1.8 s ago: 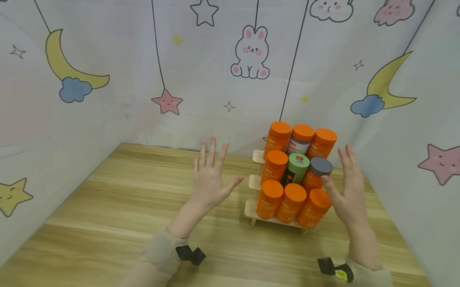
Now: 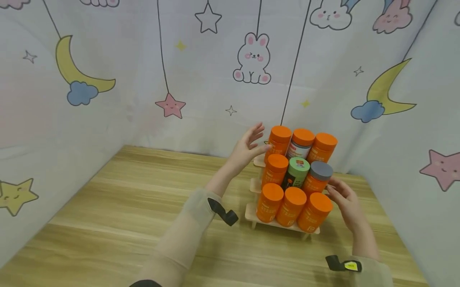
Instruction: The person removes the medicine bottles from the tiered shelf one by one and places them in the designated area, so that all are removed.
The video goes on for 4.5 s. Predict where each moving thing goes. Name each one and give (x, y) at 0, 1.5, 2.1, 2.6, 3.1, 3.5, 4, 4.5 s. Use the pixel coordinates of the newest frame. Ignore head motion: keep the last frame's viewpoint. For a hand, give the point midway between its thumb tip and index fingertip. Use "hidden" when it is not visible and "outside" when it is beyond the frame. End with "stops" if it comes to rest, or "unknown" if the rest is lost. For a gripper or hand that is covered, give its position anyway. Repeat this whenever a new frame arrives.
orange medicine bottle with orange cap: (278, 141) (278, 142) (265, 140) (244, 140) (239, 157) (239, 165) (241, 172) (242, 177)
left hand: (261, 134) (273, 138) (261, 133) (240, 133) (236, 149) (236, 159) (239, 166) (240, 170)
right hand: (321, 183) (314, 194) stops

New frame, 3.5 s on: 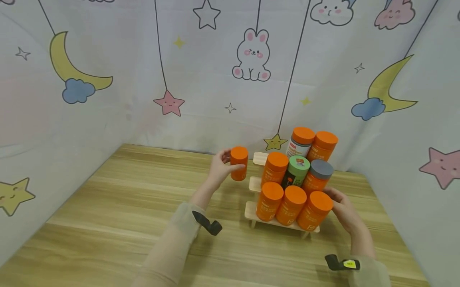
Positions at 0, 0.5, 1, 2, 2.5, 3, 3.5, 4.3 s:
orange medicine bottle with orange cap: (239, 163) (241, 171) (242, 176) (244, 181) stops
left hand: (236, 157) (238, 165) (239, 169) (241, 174) (240, 173) (237, 162) (245, 142) (276, 128)

